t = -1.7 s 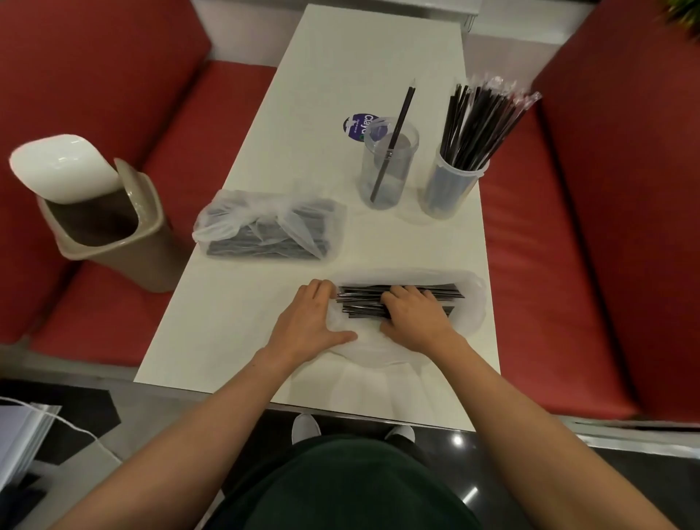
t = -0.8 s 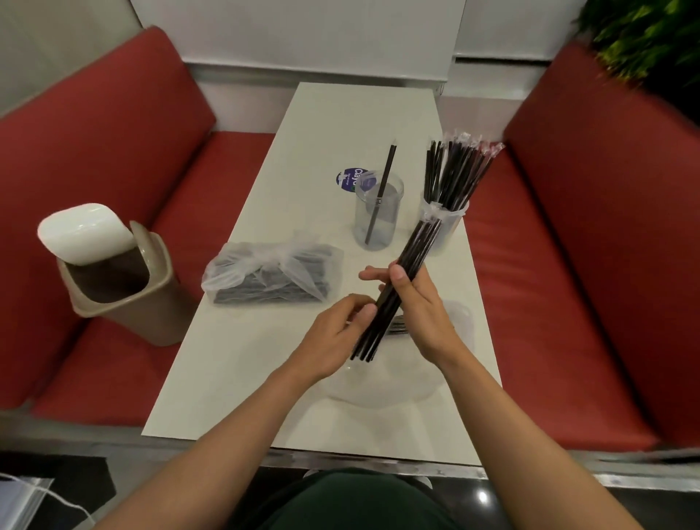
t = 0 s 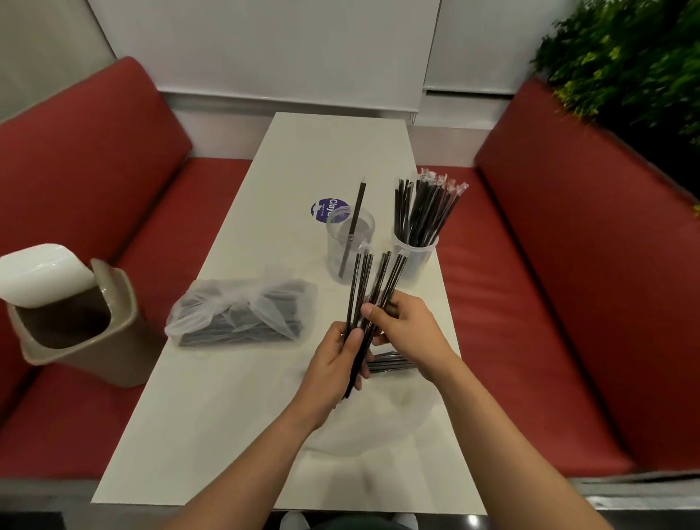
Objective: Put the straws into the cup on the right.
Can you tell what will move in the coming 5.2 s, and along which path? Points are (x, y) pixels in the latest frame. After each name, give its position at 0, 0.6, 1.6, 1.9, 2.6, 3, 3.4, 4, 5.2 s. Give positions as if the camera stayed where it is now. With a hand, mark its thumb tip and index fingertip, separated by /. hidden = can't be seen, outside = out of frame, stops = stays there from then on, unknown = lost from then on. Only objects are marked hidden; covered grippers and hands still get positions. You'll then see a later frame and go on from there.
bunch of wrapped black straws: (366, 317) (383, 321) (348, 265) (345, 262) (356, 269) (371, 280) (418, 250) (433, 226) hidden
left hand: (359, 330)/(363, 343) (373, 322)/(385, 332) (349, 269)/(361, 282) (353, 273)/(357, 276) (356, 279)/(369, 283) (381, 285)/(382, 302) (397, 281)/(385, 268) (409, 248)/(409, 245) (330, 420)/(314, 355)
right hand: (367, 305)/(363, 303) (382, 308)/(379, 303) (482, 171)/(482, 173) (414, 229)/(415, 230) (431, 224)/(429, 218) (378, 244)/(369, 247) (422, 229)/(419, 234) (432, 223)/(436, 234) (395, 372)/(386, 350)

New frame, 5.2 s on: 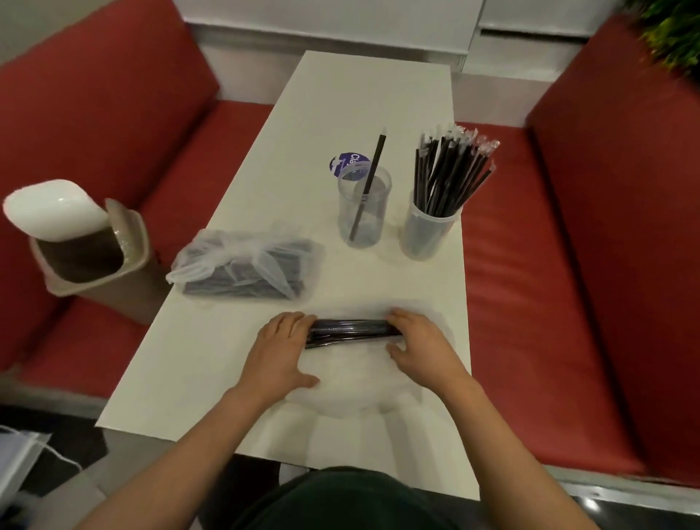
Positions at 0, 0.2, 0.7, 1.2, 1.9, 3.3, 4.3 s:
bunch of wrapped black straws: (352, 328) (354, 333) (355, 329) (368, 262) (325, 297) (339, 252) (355, 250)
left hand: (320, 384)/(311, 318) (313, 385)/(305, 306) (314, 360)/(304, 304) (327, 313)/(318, 288) (338, 304)/(343, 302) (349, 252)/(350, 266) (358, 245)/(367, 250)
right hand: (392, 345)/(387, 322) (360, 337)/(350, 327) (340, 333)/(341, 321) (361, 267)/(363, 268) (338, 257)/(332, 263) (522, 128)/(519, 133) (430, 203)/(429, 194)

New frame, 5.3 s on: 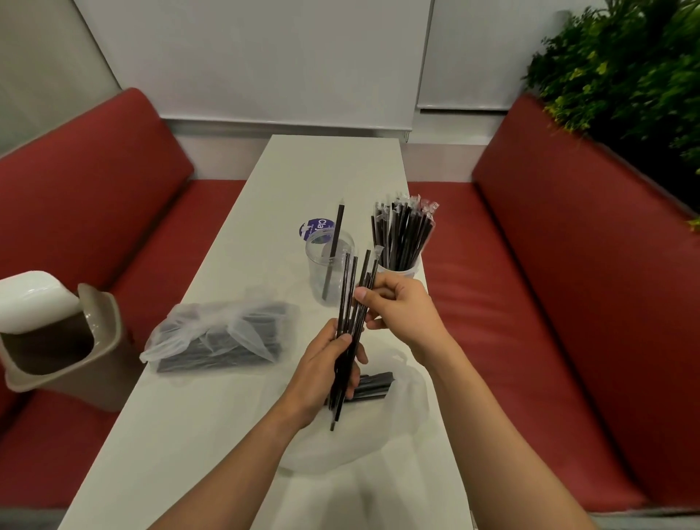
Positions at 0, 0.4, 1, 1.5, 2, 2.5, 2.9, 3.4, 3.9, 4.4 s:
bunch of wrapped black straws: (347, 337) (307, 305) (328, 302) (329, 305) (374, 309) (431, 219) (416, 245) hidden hidden hidden
bunch of wrapped black straws: (359, 388) (359, 388) (359, 388) (359, 388) (359, 388) (359, 388) (359, 388) (359, 388) (359, 388) (331, 389)
left hand: (347, 335)/(362, 334) (314, 303)/(326, 305) (332, 297)/(341, 279) (333, 300)/(344, 283) (372, 312)/(387, 315) (386, 269)/(385, 259) (390, 270)/(390, 272) (394, 270)/(391, 266) (321, 376)/(320, 371) (287, 442)/(273, 370)
right hand: (359, 292)/(362, 299) (434, 207)/(435, 209) (398, 243)/(404, 248) (415, 256)/(421, 253) (387, 277)/(383, 281) (447, 195)/(447, 195) (413, 248)/(420, 247) (418, 258)/(427, 257) (349, 377)/(344, 371) (332, 397)/(323, 375)

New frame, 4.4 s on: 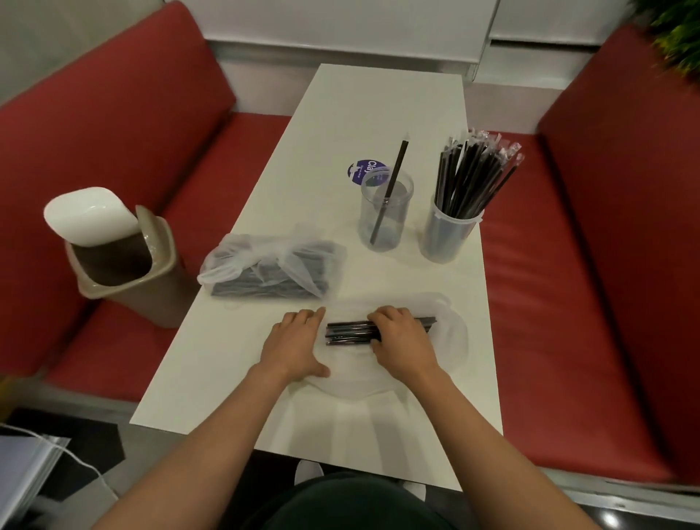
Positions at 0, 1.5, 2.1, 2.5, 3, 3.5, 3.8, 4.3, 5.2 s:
bunch of wrapped black straws: (377, 330) (389, 328) (387, 321) (399, 270) (384, 281) (347, 285) (352, 286) (368, 285) (391, 240)
left hand: (332, 372)/(321, 305) (341, 365)/(323, 335) (338, 367)/(320, 333) (333, 358)/(324, 333) (337, 319)/(334, 308) (357, 293)/(363, 298) (359, 289)/(361, 299) (373, 287)/(379, 282) (392, 235)/(405, 221)
right hand: (378, 338)/(369, 316) (380, 329)/(376, 325) (374, 320)/(376, 319) (386, 260)/(383, 254) (376, 262)/(376, 259) (350, 253)/(349, 248) (368, 259)/(368, 258) (381, 262)/(380, 256) (499, 171)/(501, 174)

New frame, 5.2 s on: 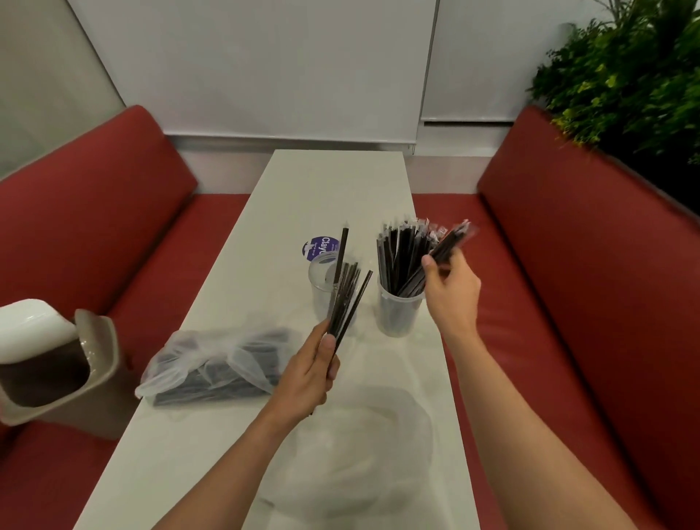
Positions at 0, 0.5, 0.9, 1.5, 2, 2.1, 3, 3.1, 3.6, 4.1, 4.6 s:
bunch of wrapped black straws: (331, 337) (325, 336) (326, 340) (344, 364) (314, 326) (314, 326) (327, 329) (331, 330) (383, 329) (442, 259) (413, 278)
left hand: (332, 333)/(345, 315) (329, 337)/(338, 340) (329, 340)/(336, 339) (341, 353)/(354, 363) (315, 329)/(329, 337) (314, 329)/(330, 335) (327, 334)/(337, 328) (332, 336)/(339, 330) (374, 344)/(387, 340) (393, 300)/(393, 289) (390, 307)/(394, 293)
right hand: (429, 256)/(432, 258) (395, 289)/(404, 279) (421, 284)/(441, 269) (363, 320)/(367, 327) (483, 229)/(483, 236) (475, 230)/(473, 233) (417, 294)/(429, 279) (423, 293)/(432, 280) (386, 311)/(388, 321) (449, 245)/(450, 252) (406, 282)/(416, 288)

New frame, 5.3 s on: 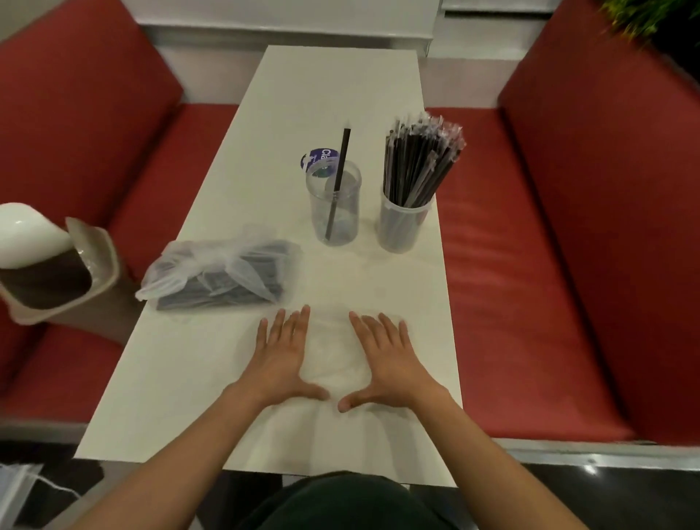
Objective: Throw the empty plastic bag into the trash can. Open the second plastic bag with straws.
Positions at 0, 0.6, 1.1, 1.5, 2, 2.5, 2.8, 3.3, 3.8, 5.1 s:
open translucent plastic bag: (331, 361) (328, 326) (263, 328) (121, 280) (71, 261) (85, 293) (102, 301) (102, 301) hidden hidden
knotted plastic bag of straws: (221, 273) (221, 273) (221, 273) (221, 273) (221, 273) (221, 273) (221, 273) (221, 273) (223, 273) (346, 349)
left hand: (333, 392)/(301, 307) (323, 317)/(325, 317) (228, 285)/(245, 310) (21, 279)/(93, 256) (4, 290)/outside (46, 310)/outside (40, 313)/outside (132, 258)/(123, 239) (205, 286)/(186, 249) (336, 331)/(337, 312)
right hand: (336, 398)/(357, 313) (321, 298)/(328, 304) (271, 313)/(264, 308) (88, 304)/(81, 275) (36, 261)/(36, 240) (35, 287)/(51, 267) (40, 288)/(45, 276) (177, 250)/(184, 239) (248, 255)/(269, 248) (370, 323)/(359, 315)

